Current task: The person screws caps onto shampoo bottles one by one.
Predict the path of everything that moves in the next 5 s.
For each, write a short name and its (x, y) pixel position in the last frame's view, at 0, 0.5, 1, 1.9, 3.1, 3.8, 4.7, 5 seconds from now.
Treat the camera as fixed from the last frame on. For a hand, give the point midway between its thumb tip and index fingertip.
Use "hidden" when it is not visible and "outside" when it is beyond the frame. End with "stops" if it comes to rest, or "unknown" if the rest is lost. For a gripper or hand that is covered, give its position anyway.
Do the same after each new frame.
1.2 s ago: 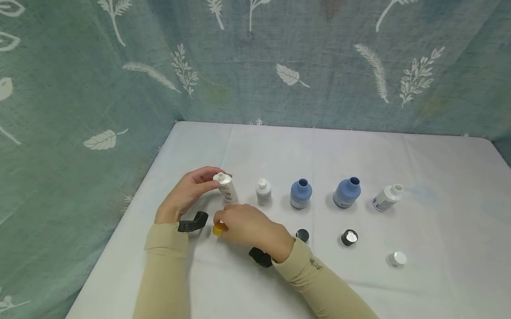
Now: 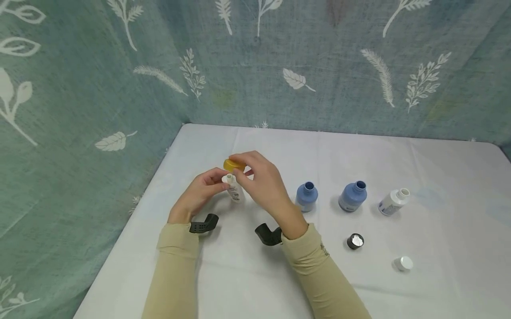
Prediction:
yellow oval bottle cap: (233, 165) (228, 173) stops
right hand: (221, 165) (218, 173) (219, 174) (222, 174) (221, 175) (222, 175) stops

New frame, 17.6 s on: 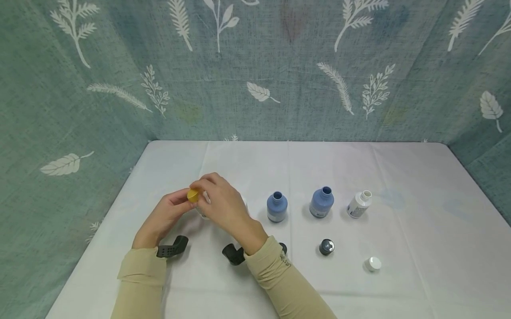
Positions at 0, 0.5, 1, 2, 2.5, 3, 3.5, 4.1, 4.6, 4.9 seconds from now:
left hand: (191, 196) (191, 197) (191, 197) (191, 195) (191, 196) (190, 197) (190, 198) (184, 194) (184, 196) (181, 190)

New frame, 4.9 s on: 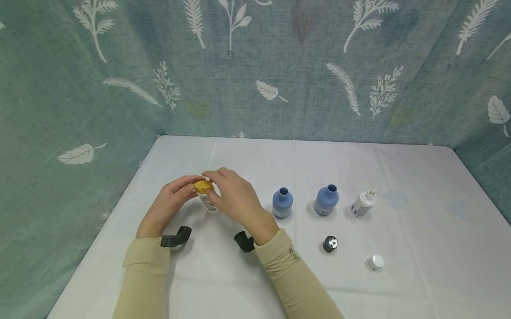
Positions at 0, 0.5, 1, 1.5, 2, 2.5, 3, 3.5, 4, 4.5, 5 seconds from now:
small white round cap: hidden (246, 243) (246, 243) (246, 243) (246, 243) (246, 243) (245, 241) (247, 234) (246, 212) (250, 186) (242, 185)
left hand: (190, 183) (177, 160) (197, 157) (217, 159) (240, 173) (246, 182) (242, 188) (241, 196) (240, 193) (237, 192) (235, 192)
right hand: (196, 185) (205, 168) (219, 165) (242, 192) (239, 214) (234, 239) (233, 244) (234, 234) (235, 211) (237, 182) (230, 182)

